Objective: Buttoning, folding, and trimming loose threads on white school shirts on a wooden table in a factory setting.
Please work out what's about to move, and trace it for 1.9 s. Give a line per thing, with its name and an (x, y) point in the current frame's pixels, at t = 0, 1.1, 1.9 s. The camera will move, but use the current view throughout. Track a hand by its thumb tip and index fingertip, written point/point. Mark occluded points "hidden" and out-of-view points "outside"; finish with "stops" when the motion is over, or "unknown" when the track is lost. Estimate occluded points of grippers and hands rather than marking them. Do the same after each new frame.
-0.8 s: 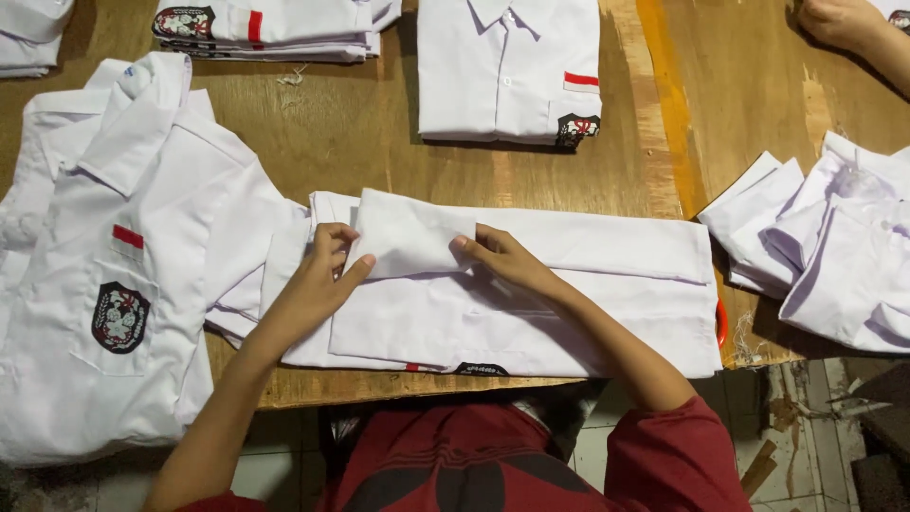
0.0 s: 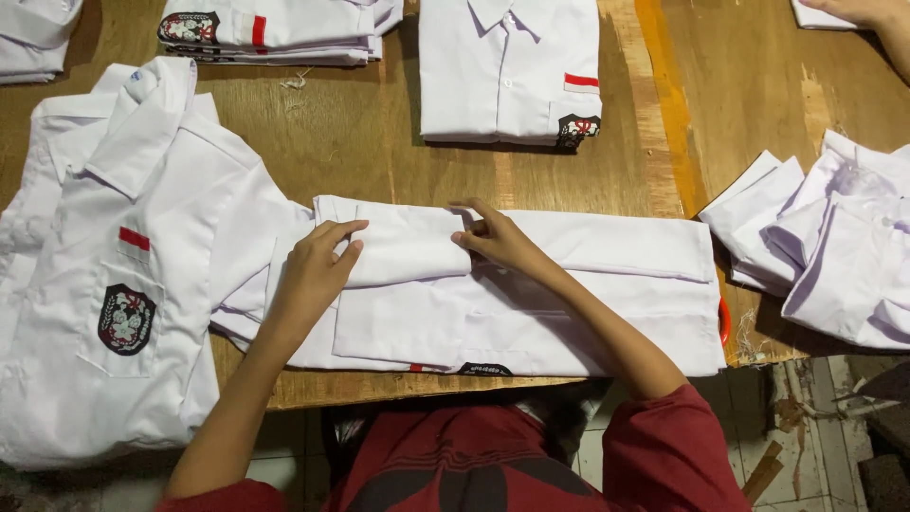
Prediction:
left hand: (355, 242)/(364, 228) (387, 243)/(386, 208) (313, 215)/(333, 192)
right hand: (455, 239)/(452, 217) (441, 230)/(449, 199) (390, 253)/(375, 218)

